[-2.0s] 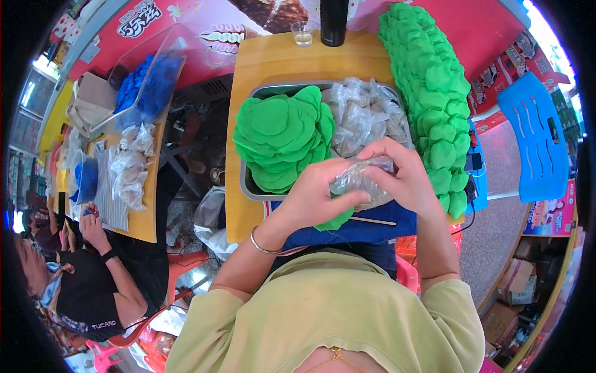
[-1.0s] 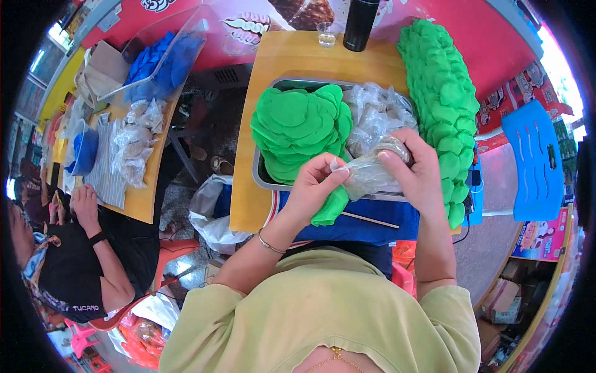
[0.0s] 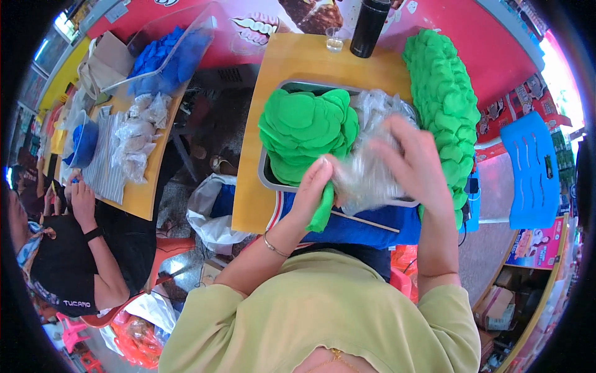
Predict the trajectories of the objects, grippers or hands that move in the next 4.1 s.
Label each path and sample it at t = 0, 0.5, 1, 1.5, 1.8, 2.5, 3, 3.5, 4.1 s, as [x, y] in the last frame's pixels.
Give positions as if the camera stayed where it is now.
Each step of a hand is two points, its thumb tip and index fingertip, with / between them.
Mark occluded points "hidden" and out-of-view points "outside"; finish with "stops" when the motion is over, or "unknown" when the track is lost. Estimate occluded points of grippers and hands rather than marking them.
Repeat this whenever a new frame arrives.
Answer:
clear plastic bag of filling: [366, 179] [373, 172] [369, 176] [371, 174] [379, 182] [375, 168] [370, 171] [367, 185] [357, 218]
green fabric pouch: [322, 209] [330, 215] [334, 216] [337, 216] [336, 219] [337, 213] [325, 217] [318, 220] [314, 237]
left hand: [331, 158]/[341, 162] [351, 185]/[361, 158] [355, 191]/[367, 171] [356, 179]/[363, 172] [360, 191]/[361, 183] [360, 181]/[366, 164] [356, 181]/[362, 167] [349, 178]/[358, 174] [358, 209]/[366, 195]
right hand: [378, 144]/[385, 134] [374, 150]/[380, 141] [375, 152]/[380, 139] [392, 149]/[398, 140] [401, 160]/[410, 151] [388, 152]/[400, 141] [388, 153]/[399, 145] [393, 160]/[394, 146] [370, 219]/[371, 166]

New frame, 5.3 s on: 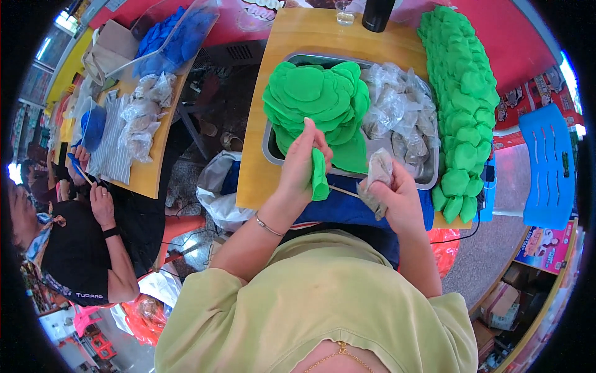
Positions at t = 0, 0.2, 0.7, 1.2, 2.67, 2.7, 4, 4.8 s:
clear plastic bag of filling: [377, 179] [367, 176] [376, 173] [386, 161] [384, 172] [384, 172] [388, 184] [375, 185]
green fabric pouch: [319, 175] [325, 173] [337, 171] [341, 164] [350, 172] [350, 171] [347, 174] [344, 169]
left hand: [310, 118]/[325, 142] [304, 118]/[319, 144] [303, 126]/[322, 151] [347, 157]/[354, 156] [357, 154]/[360, 152] [357, 154]/[360, 152] [358, 162]/[361, 159] [360, 164]/[360, 159]
right hand: [374, 178]/[375, 156] [355, 191]/[360, 169] [359, 179]/[370, 167] [376, 169]/[382, 156] [378, 174]/[385, 158] [378, 175]/[384, 159] [376, 181]/[376, 172] [370, 187]/[369, 174]

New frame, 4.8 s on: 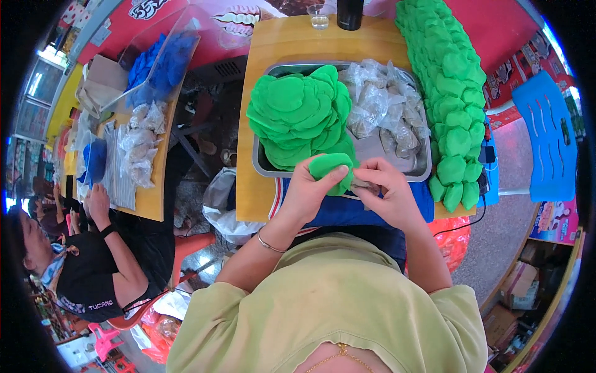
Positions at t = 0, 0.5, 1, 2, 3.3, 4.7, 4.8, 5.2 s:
clear plastic bag of filling: [365, 186] [370, 186] [369, 192] [355, 180] [365, 184] [382, 170] [383, 168] [385, 165]
green fabric pouch: [332, 173] [336, 173] [335, 175] [333, 182] [343, 193] [354, 181] [353, 183] [355, 178]
left hand: [347, 166]/[347, 161] [350, 174]/[348, 160] [353, 181]/[350, 164] [340, 176]/[348, 169] [354, 199]/[350, 177] [355, 175]/[354, 170] stops
right hand: [360, 188]/[357, 175] [364, 176]/[366, 165] [363, 174]/[370, 165] [363, 179]/[362, 171] [364, 186]/[361, 174] [382, 170]/[376, 149] [380, 174]/[375, 149] [392, 167]/[387, 147]

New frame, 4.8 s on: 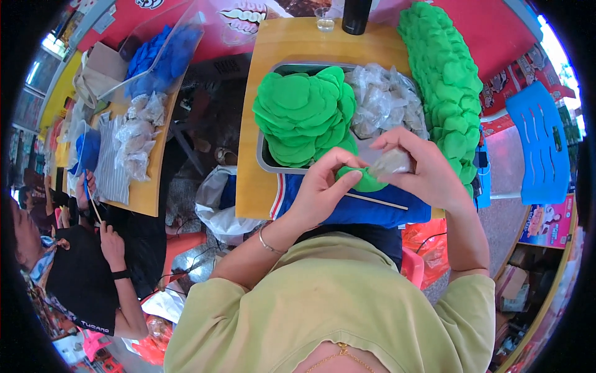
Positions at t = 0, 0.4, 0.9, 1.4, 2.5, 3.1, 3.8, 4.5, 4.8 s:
clear plastic bag of filling: [391, 164] [393, 161] [392, 157] [386, 163] [379, 173] [374, 173] [388, 180] [379, 184] [382, 186]
green fabric pouch: [361, 178] [363, 174] [367, 170] [366, 179] [362, 176] [357, 181] [362, 180] [349, 181] [349, 178]
right hand: [388, 170]/[384, 146] [399, 164]/[395, 144] [394, 163]/[393, 141] [386, 164]/[387, 153] [378, 175]/[378, 160] [372, 174]/[375, 164] [379, 175]/[384, 167] [369, 182]/[373, 176] [369, 183]/[378, 177]

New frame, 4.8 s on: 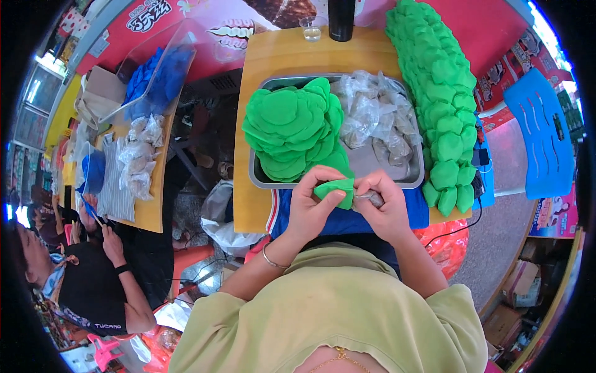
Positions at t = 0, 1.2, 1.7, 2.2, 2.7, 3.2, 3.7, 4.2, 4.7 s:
clear plastic bag of filling: [370, 198] [369, 192] [346, 196] [356, 194] [362, 190] [364, 192] [362, 177] [360, 163] [358, 193]
green fabric pouch: [335, 192] [336, 190] [322, 190] [336, 200] [348, 197] [351, 194] [350, 172] [349, 174] [348, 193]
left hand: [348, 192]/[342, 177] [344, 188]/[344, 181] [330, 171]/[338, 165] [342, 184]/[349, 176] [342, 199]/[341, 191] [344, 198]/[343, 193] [348, 178]/[348, 174] [344, 171]/[345, 166] [344, 199]/[343, 193]
right hand: [357, 195]/[365, 189] [351, 187]/[360, 180] [348, 211]/[348, 179] [353, 199]/[359, 186] [362, 191]/[365, 178] [368, 191]/[366, 182] [370, 178]/[367, 168] [368, 165]/[365, 154] [364, 196]/[365, 185]

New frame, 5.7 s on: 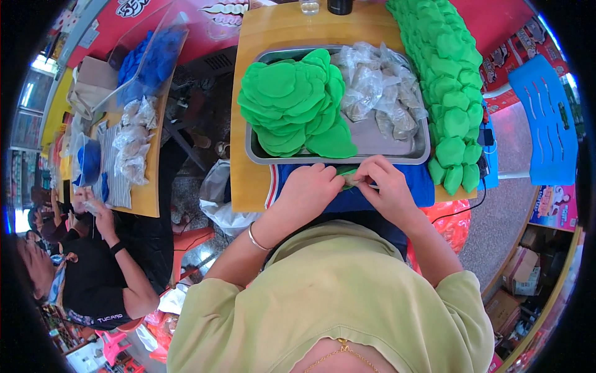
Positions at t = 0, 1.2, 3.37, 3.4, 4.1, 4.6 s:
green fabric pouch: [347, 176] [354, 198] [358, 174] [358, 173] [354, 162] [348, 163]
left hand: [335, 190]/[336, 184] [347, 197]/[346, 193] [356, 172]/[352, 150] [354, 170]/[351, 150] [351, 165]/[351, 140] [347, 165]/[346, 142]
right hand: [363, 181]/[364, 174] [366, 194]/[361, 188] [370, 187]/[380, 179] [370, 186]/[381, 176] [372, 174]/[377, 164] [373, 171]/[388, 154]

